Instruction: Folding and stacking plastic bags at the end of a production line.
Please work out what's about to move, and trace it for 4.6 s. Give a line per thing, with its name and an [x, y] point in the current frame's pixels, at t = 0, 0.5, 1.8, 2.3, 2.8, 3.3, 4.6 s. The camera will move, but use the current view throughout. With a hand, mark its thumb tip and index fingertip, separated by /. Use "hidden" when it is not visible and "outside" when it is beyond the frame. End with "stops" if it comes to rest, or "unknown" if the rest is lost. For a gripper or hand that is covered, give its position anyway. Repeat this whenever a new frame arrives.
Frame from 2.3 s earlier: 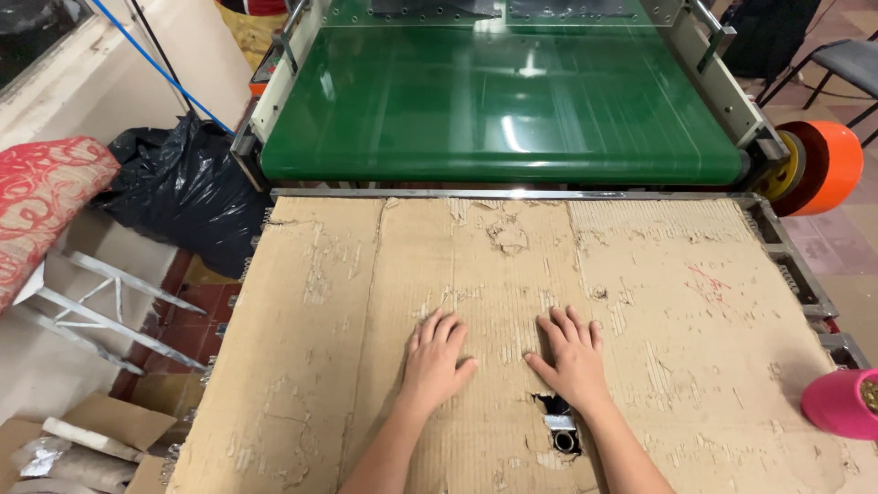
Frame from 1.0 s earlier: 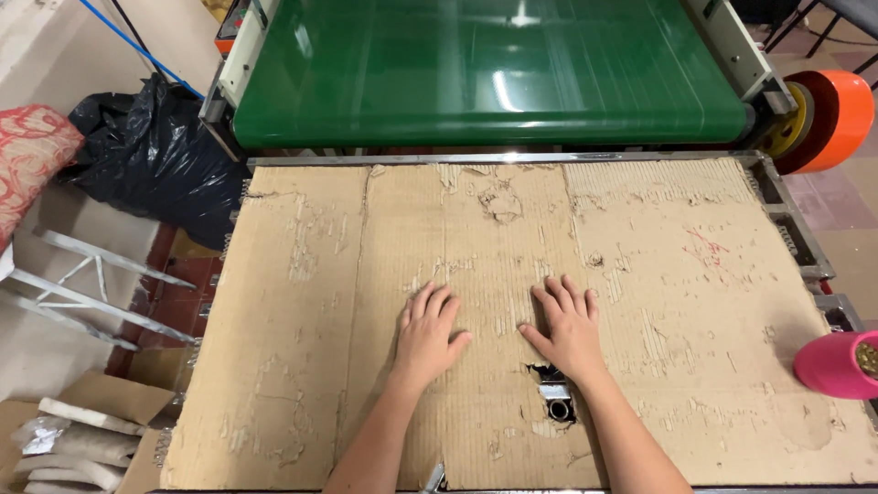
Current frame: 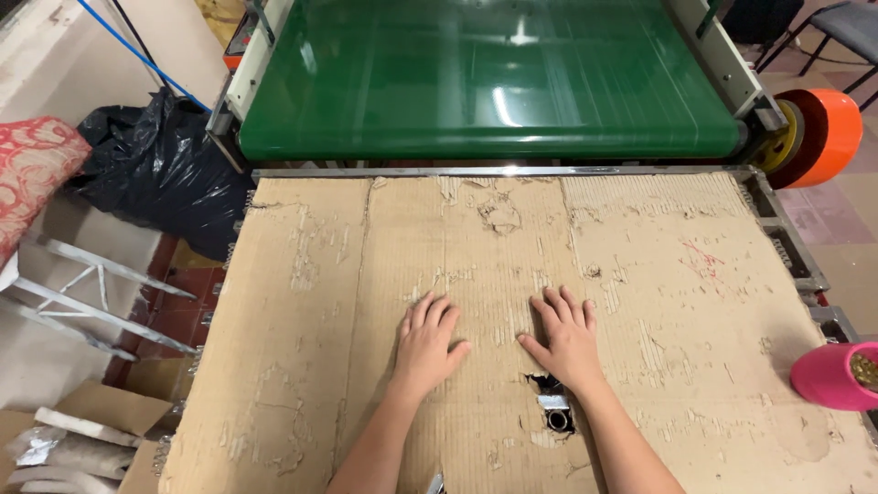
stack of black plastic bags: outside outside outside outside [397, 129] [365, 426] outside
stack of black plastic bags: outside outside outside outside [614, 121] [637, 285] [637, 285]
left hand: [468, 343]/[458, 313] [467, 344]/[458, 313] [409, 183]/[408, 191] [388, 154]/[404, 164] [365, 187]/[358, 200] outside outside
right hand: [519, 339]/[532, 302] [519, 339]/[533, 302] [618, 189]/[607, 200] [630, 146]/[610, 172] [640, 205]/[638, 214] [602, 463]/[577, 463] outside/[555, 472]

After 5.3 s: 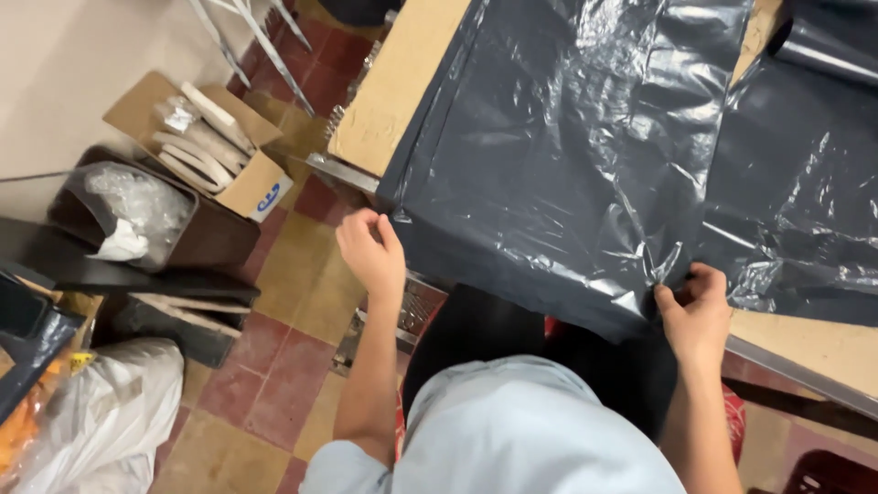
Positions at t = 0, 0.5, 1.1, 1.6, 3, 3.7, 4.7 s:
stack of black plastic bags: [569, 151] [577, 144] [581, 131] [595, 135] [610, 68] [561, 85] [590, 61]
left hand: [383, 218]/[379, 218] [433, 234]/[408, 227] [396, 214]/[381, 216] [381, 201]/[369, 207] outside outside outside
right hand: [663, 288]/[693, 270] [653, 285]/[697, 255] [622, 325]/[627, 329] [598, 313]/[617, 301] outside outside outside

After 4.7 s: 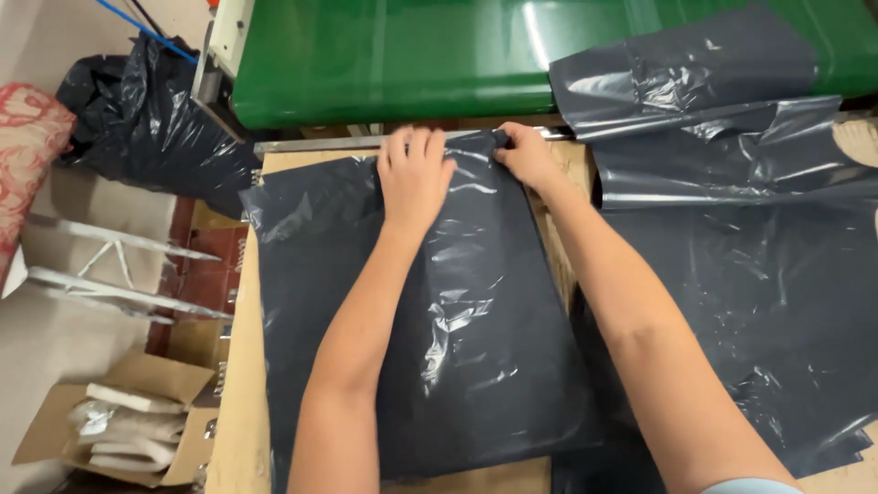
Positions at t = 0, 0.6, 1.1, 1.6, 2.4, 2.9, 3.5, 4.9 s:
stack of black plastic bags: [428, 309] [428, 301] [420, 368] [422, 365] [404, 406] [363, 363] [287, 374] [287, 374]
stack of black plastic bags: [748, 254] [748, 254] [748, 254] [748, 254] [748, 254] [748, 254] [688, 276] [612, 320]
left hand: [449, 162]/[440, 142] [365, 253]/[393, 248] [243, 320]/[272, 304] [436, 350]/[419, 307] outside [279, 388]/[271, 393] [606, 435]/[629, 404] [556, 239]/[530, 248]
right hand: [499, 153]/[492, 139] [454, 175]/[457, 159] [534, 436]/[528, 428] [392, 342]/[398, 305] outside [570, 462]/[551, 444] outside [803, 277]/[832, 257]

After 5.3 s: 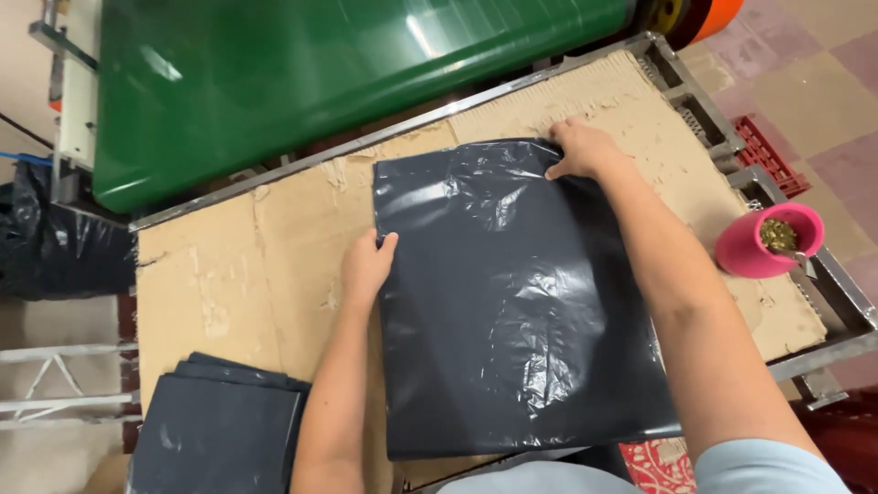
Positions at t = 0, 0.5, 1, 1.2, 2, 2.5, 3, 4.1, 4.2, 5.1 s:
stack of black plastic bags: [222, 432] [222, 432] [222, 432] [222, 432] [222, 432] [222, 432] [222, 432] [222, 432] [222, 432] [292, 444]
stack of black plastic bags: [519, 302] [514, 306] [512, 286] [497, 258] [510, 300] [505, 307] [511, 354] [297, 415] [211, 455] [249, 470]
left hand: [394, 237]/[383, 246] [445, 198]/[423, 152] [400, 170]/[396, 156] [362, 174]/[356, 174] [504, 290]/[500, 256] [440, 378]/[415, 325] [491, 364]/[491, 363] [206, 486]/outside [121, 483]/outside [224, 467]/[203, 457]
right hand: [548, 180]/[551, 134] [555, 185]/[557, 140] [558, 151]/[552, 126] [569, 151]/[562, 132] [493, 272]/[489, 241] [543, 284]/[554, 242] [533, 440]/[524, 427] [372, 408]/[386, 392] [292, 435]/[303, 410] [285, 463]/[289, 403]

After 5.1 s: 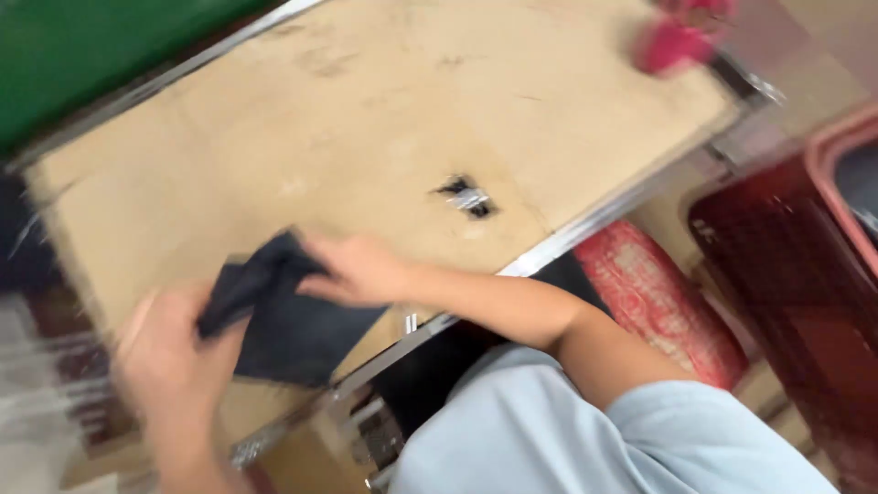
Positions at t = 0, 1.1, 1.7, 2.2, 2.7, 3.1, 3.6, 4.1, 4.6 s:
stack of black plastic bags: hidden hidden outside [213, 186] [277, 304] [238, 192] [258, 194] [267, 210] [267, 207]
stack of black plastic bags: hidden hidden outside [477, 40] [504, 66] stops
left hand: [245, 297]/[219, 293] [238, 117]/[239, 123] [146, 73]/[175, 83] [209, 346]/[220, 309] [181, 449]/[295, 441] [143, 258]/[92, 255] [196, 350]/[191, 365] [293, 209]/[255, 182] [138, 195]/[194, 180]
right hand: [305, 287]/[293, 235] [590, 94]/[590, 62] outside [553, 164]/[552, 205] [466, 355]/[441, 323] [339, 151]/[349, 147] [417, 213]/[416, 204] [296, 77]/[287, 36] [260, 78]/[257, 67]

